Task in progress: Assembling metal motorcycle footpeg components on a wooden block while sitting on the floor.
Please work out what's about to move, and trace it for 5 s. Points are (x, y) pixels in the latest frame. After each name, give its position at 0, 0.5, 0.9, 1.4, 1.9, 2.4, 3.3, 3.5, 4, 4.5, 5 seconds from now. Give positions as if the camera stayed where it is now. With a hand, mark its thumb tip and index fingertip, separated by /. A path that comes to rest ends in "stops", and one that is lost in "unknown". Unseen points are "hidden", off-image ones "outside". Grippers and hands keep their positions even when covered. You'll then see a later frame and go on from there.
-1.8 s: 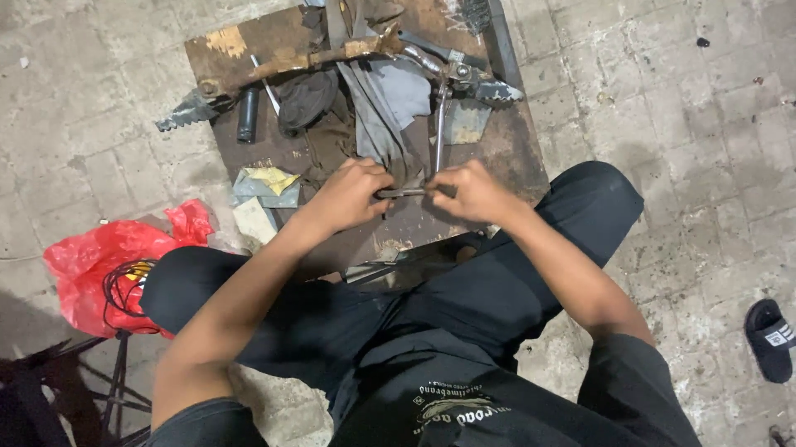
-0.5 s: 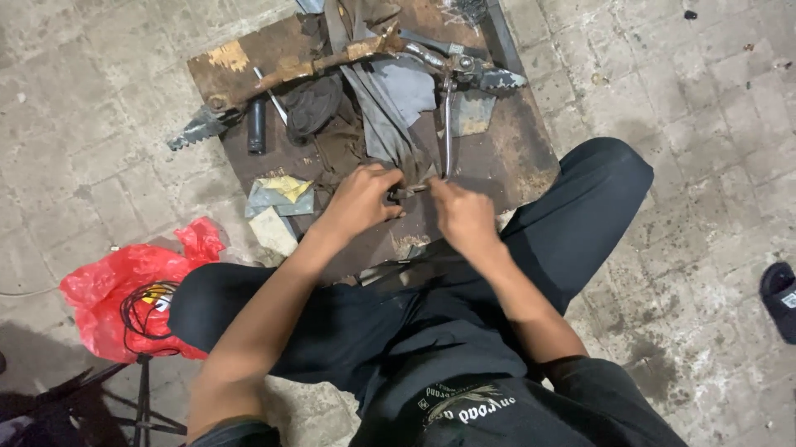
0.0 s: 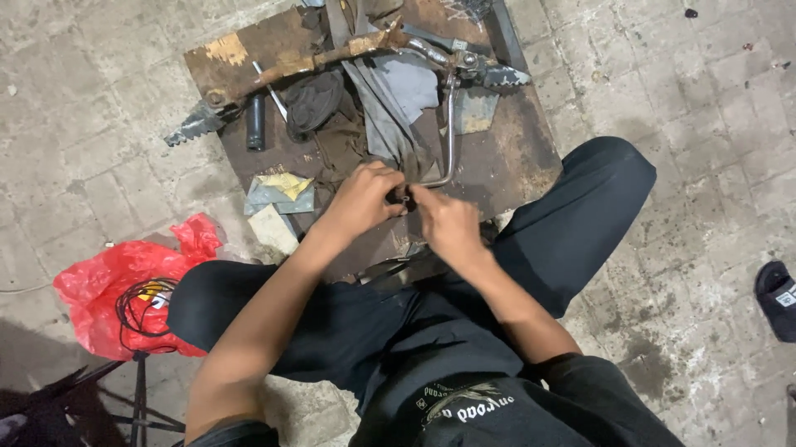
small piece of sandpaper: (408, 194) (436, 180) (434, 181) (427, 187) (409, 195) (431, 186) (438, 182) (411, 196) (438, 181) (441, 178) (414, 194)
right hand: (425, 202)/(413, 190) (452, 193)/(439, 178) (449, 195)/(436, 180) (441, 200)/(429, 187) (422, 207)/(410, 189) (445, 200)/(431, 187) (451, 195)/(440, 183) (428, 209)/(416, 196) (438, 190)/(443, 200) (456, 190)/(444, 179) (431, 201)/(421, 187)

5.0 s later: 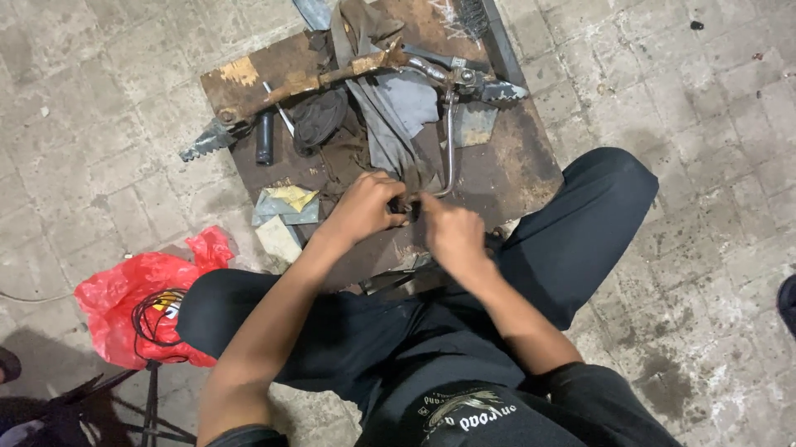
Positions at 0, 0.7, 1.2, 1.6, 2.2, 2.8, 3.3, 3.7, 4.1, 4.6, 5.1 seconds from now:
small piece of sandpaper: (417, 205) (441, 190) (434, 192) (431, 194) (426, 196) (429, 198) (416, 210) (413, 210) (414, 208) (430, 197) (435, 193)
right hand: (433, 212)/(424, 198) (457, 200)/(446, 187) (451, 207)/(438, 192) (450, 211)/(435, 194) (436, 203)/(430, 191) (434, 207)/(430, 198) (424, 209)/(427, 206) (420, 206)/(422, 205) (422, 209)/(424, 207) (436, 195)/(440, 197) (440, 195)/(443, 194)

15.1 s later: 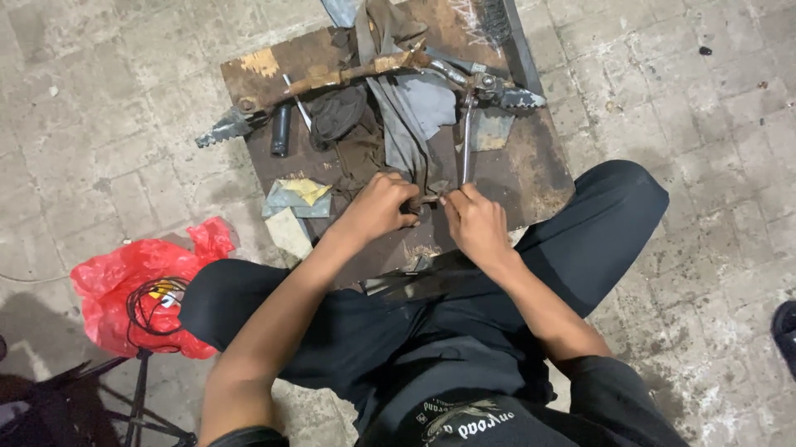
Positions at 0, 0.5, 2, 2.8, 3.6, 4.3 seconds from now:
small piece of sandpaper: (440, 200) (426, 201) (449, 196) (424, 202) (451, 197) (431, 202)
right hand: (450, 201)/(449, 205) (436, 197)/(439, 206) (453, 195)/(454, 199) (431, 203)/(431, 206) (453, 198)/(453, 195) (435, 202)/(435, 205)

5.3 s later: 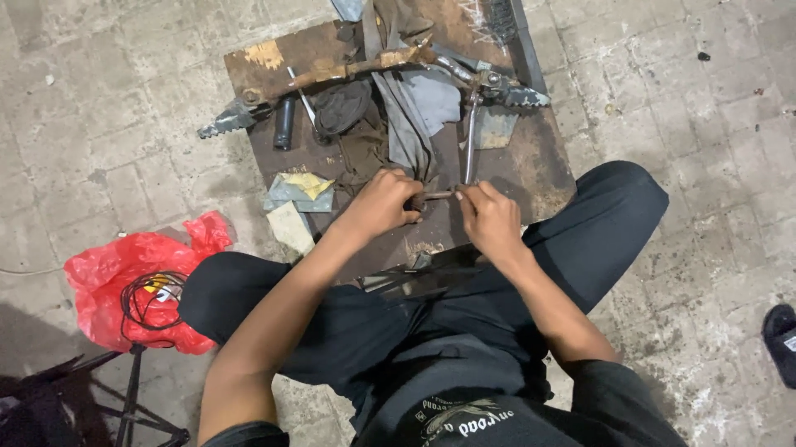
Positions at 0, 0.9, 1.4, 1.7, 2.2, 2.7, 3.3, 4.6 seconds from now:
small piece of sandpaper: (458, 192) (431, 199) (441, 196) (429, 198) (450, 192) (444, 195) (438, 190) (432, 198)
right hand: (459, 193)/(462, 195) (437, 198)/(438, 199) (445, 198)/(445, 197) (438, 198)/(441, 201) (455, 191)/(457, 196) (450, 196)/(448, 196) (445, 194)/(445, 196) (442, 194)/(443, 200)

